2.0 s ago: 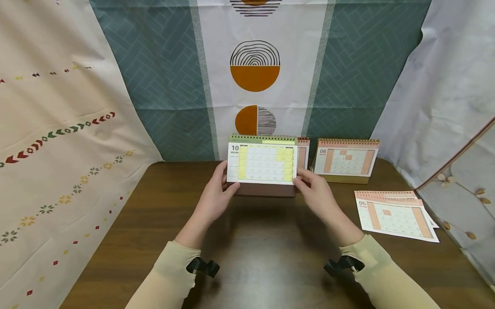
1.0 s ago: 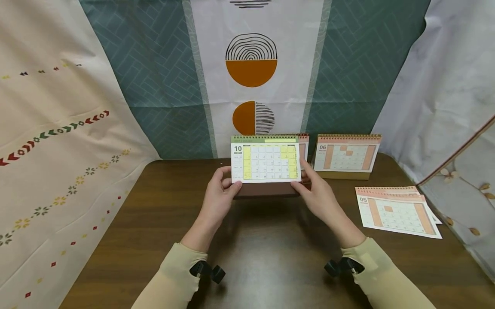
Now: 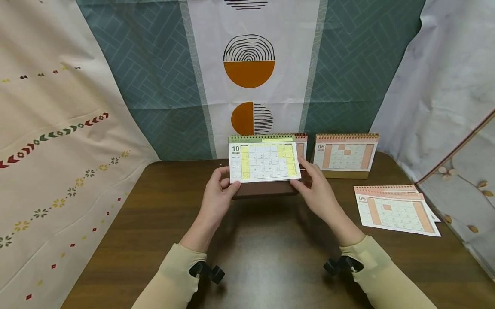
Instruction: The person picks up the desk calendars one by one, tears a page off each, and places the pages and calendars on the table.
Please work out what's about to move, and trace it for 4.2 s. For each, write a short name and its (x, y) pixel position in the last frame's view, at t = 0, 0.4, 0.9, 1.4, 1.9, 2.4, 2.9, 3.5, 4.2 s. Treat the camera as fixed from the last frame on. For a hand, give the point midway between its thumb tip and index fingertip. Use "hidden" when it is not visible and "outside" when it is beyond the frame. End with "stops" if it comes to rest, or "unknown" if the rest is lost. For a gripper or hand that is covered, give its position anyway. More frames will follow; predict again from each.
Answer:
green desk calendar with brown base: (265, 164) (264, 165) (265, 165) (266, 166) (269, 170) (274, 168) (267, 162) stops
green and yellow October calendar page: (265, 159) (264, 159) (265, 159) (266, 160) (269, 165) (274, 164) (267, 157) stops
left hand: (234, 176) (235, 177) (235, 177) (236, 177) (237, 179) (245, 183) (242, 182) stops

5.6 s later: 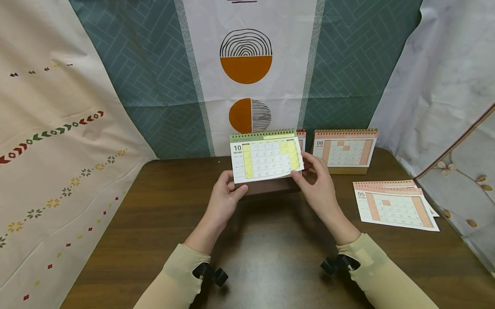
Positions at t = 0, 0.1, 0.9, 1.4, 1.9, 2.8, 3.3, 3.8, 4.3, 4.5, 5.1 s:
green desk calendar with brown base: (266, 161) (266, 161) (266, 162) (268, 163) (268, 162) (274, 172) (275, 173) (274, 176) (273, 178) stops
green and yellow October calendar page: (266, 156) (266, 156) (266, 157) (267, 157) (268, 156) (274, 162) (274, 163) (273, 164) (272, 166) (271, 165) (277, 153)
left hand: (243, 182) (243, 182) (243, 182) (245, 184) (245, 183) (249, 189) (255, 187) (250, 184) (247, 190) stops
right hand: (294, 162) (294, 163) (294, 161) (295, 160) (299, 160) (274, 175) (273, 175) (272, 178) (269, 180) (277, 179) (290, 157)

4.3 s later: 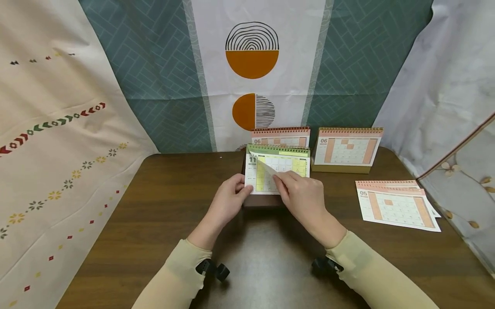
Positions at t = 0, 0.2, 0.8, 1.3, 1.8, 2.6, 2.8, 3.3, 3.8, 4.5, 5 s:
green and yellow October calendar page: (276, 164) (275, 163) (280, 152) (296, 149) (328, 138) (354, 134) (362, 138) (383, 146) (398, 159) (387, 171) (380, 185)
right hand: (273, 178) (281, 177) (295, 155) (308, 138) (350, 127) (372, 124) unknown

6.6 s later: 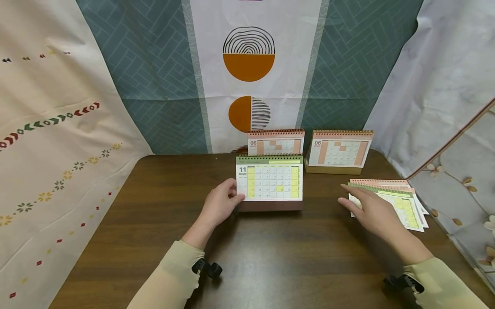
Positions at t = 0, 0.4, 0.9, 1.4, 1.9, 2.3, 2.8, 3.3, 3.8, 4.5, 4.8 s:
green desk calendar with brown base: (269, 182) (270, 183) (271, 184) (260, 184) (245, 185) (231, 184) (220, 183) (214, 176) (213, 170) (211, 163) (210, 160)
left hand: (240, 194) (241, 195) (241, 194) (229, 195) (214, 197) (201, 195) (190, 196) (187, 192) (186, 183) (186, 176) (185, 173)
right hand: (338, 193) (305, 190) (298, 192) (288, 193) (273, 194) (259, 194) (247, 192) (241, 186) (239, 181) (237, 173) (235, 169)

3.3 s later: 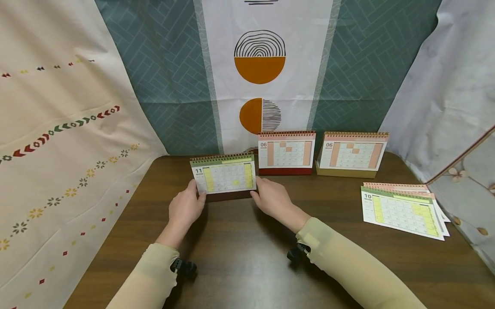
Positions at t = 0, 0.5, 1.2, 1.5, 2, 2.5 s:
green desk calendar with brown base: (224, 177) (223, 170) (222, 164) (221, 161) (222, 158) (223, 156)
left hand: (198, 191) (197, 183) (198, 176) (197, 173) (198, 168) (198, 165)
right hand: (251, 187) (249, 182) (247, 174) (245, 170) (246, 168) (245, 166)

